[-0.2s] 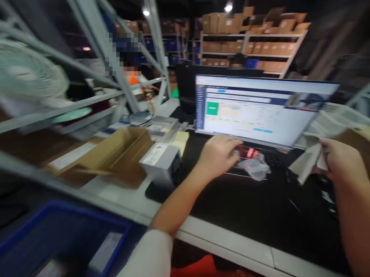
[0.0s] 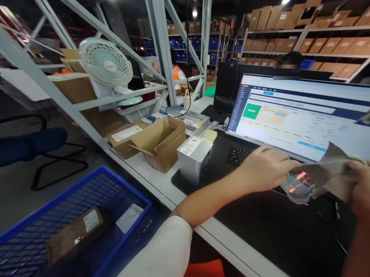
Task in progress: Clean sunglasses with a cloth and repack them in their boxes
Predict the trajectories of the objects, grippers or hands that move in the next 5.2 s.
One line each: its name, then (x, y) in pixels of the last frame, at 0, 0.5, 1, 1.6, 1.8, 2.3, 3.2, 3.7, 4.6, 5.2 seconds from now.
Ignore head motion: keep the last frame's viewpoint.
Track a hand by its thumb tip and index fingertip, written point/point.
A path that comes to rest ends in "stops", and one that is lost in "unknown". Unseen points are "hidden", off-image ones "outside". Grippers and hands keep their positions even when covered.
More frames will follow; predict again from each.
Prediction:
sunglasses with mirrored red lens: (296, 182) (288, 168) (280, 155) (269, 150) (271, 152) (275, 153) (282, 159) (283, 161) (278, 157) (286, 155)
light grey cleaning cloth: (359, 193) (296, 170) (292, 151) (282, 156) (286, 155) (287, 155) (296, 155) (291, 157) (287, 161) (310, 154)
left hand: (286, 168)/(300, 163) (285, 165)/(291, 152) (271, 151)/(280, 139) (268, 150)/(274, 133) (270, 152)/(275, 135) (269, 152)/(274, 136) (277, 155)/(290, 138) (279, 156)/(294, 142) (277, 154)/(287, 146) (276, 150)/(285, 142)

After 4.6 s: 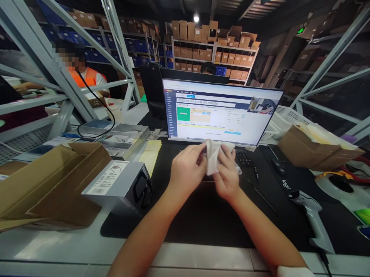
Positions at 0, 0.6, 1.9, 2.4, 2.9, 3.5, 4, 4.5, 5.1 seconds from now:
sunglasses with mirrored red lens: (203, 157) (210, 152) (182, 142) (206, 161) (208, 162) (208, 163) (209, 165) (208, 164) (206, 159)
light grey cleaning cloth: (214, 156) (227, 144) (240, 156) (221, 166) (227, 165) (226, 163) (221, 170) (222, 166) (219, 169)
left hand: (202, 155)/(207, 145) (200, 152)/(203, 143) (185, 140)/(181, 133) (214, 159)/(207, 147) (216, 162)/(211, 147) (213, 165)/(217, 150) (216, 166)/(217, 154) (215, 164)/(213, 155) (209, 156)/(202, 147)
right hand: (219, 167)/(210, 159) (227, 155)/(218, 149) (247, 146)/(238, 149) (226, 158)/(219, 153) (235, 153)/(224, 149) (229, 156)/(226, 150) (218, 158)/(215, 153) (224, 155)/(217, 153) (228, 154)/(222, 150)

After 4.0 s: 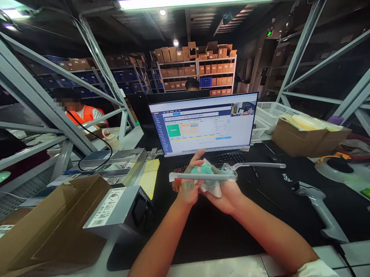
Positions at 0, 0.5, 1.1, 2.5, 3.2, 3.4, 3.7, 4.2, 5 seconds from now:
sunglasses with mirrored red lens: (197, 176) (195, 176) (193, 171) (200, 170) (197, 175) (198, 173) (195, 171) (197, 173) (193, 167)
light grey cleaning cloth: (211, 178) (210, 174) (209, 177) (219, 164) (212, 170) (216, 164) (214, 166) (210, 172) (214, 166)
left hand: (203, 176)/(203, 164) (200, 175)/(200, 166) (195, 168)/(189, 160) (203, 169)/(193, 166) (201, 171)/(190, 169) (201, 170)/(190, 169) (199, 170)/(189, 167) (201, 169)/(196, 163) (195, 168)/(189, 161)
right hand: (207, 167)/(202, 164) (211, 163)/(204, 162) (215, 162)/(208, 159) (219, 159)/(214, 155) (214, 161)/(206, 158) (218, 159)/(211, 154) (216, 160)/(209, 158) (211, 164)/(206, 161) (217, 160)/(212, 159)

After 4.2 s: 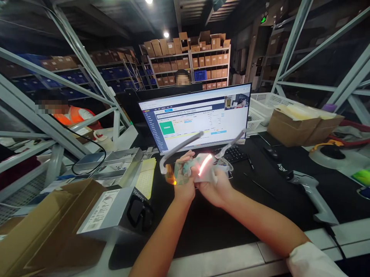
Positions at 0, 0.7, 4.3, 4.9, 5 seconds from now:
sunglasses with mirrored red lens: (191, 170) (186, 165) (175, 162) (211, 179) (215, 181)
light grey cleaning cloth: (205, 168) (208, 163) (298, 160) stops
left hand: (195, 167)/(189, 160) (188, 166)/(182, 159) (183, 156)/(174, 155) (214, 181)/(209, 171) (221, 184)/(217, 174)
right hand: (205, 161)/(199, 158) (211, 156)/(205, 155) unknown

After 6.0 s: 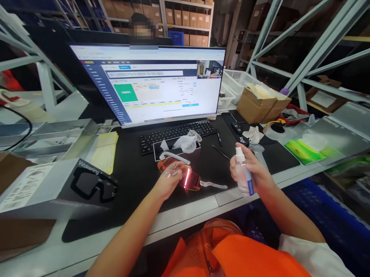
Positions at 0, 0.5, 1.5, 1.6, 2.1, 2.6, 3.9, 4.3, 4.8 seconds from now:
sunglasses with mirrored red lens: (180, 173) (182, 175) (187, 177) (188, 176) (182, 177) (180, 170) (179, 169) (172, 167) (176, 169)
small spray bottle with blue label: (243, 172) (239, 171) (247, 155) (262, 150) (283, 148) stops
white paper tissue: (314, 141) (314, 141) (314, 141) (314, 141) (314, 141) hidden (194, 163) (191, 163) (199, 164)
left hand: (182, 171)/(184, 165) (183, 171)/(184, 165) (188, 174)/(192, 171) (188, 173)/(191, 171) (188, 171)/(189, 170) (185, 167)/(185, 166) (185, 171)/(178, 169) (179, 166)/(173, 162) (176, 163)/(173, 160)
right hand: (248, 165)/(238, 145) (233, 166)/(233, 145) (241, 155)/(240, 139) (256, 146)/(260, 132) (287, 141)/(294, 141) unknown

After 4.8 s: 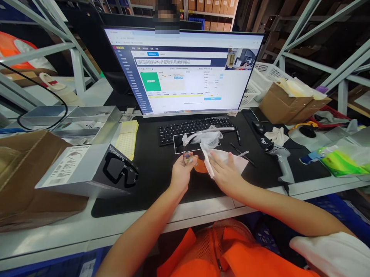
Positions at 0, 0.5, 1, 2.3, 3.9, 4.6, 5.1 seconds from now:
sunglasses with mirrored red lens: (197, 164) (189, 160) (198, 167) (195, 164) (193, 170) (190, 162) (192, 165)
white paper tissue: (223, 162) (218, 161) (212, 159) (225, 157) (216, 159) (233, 138) (233, 139)
left hand: (197, 157)/(193, 154) (189, 158)/(185, 150) (201, 164)/(203, 158) (200, 165)/(191, 160) (201, 169)/(190, 163) (193, 162)/(185, 157) (195, 163)/(191, 156)

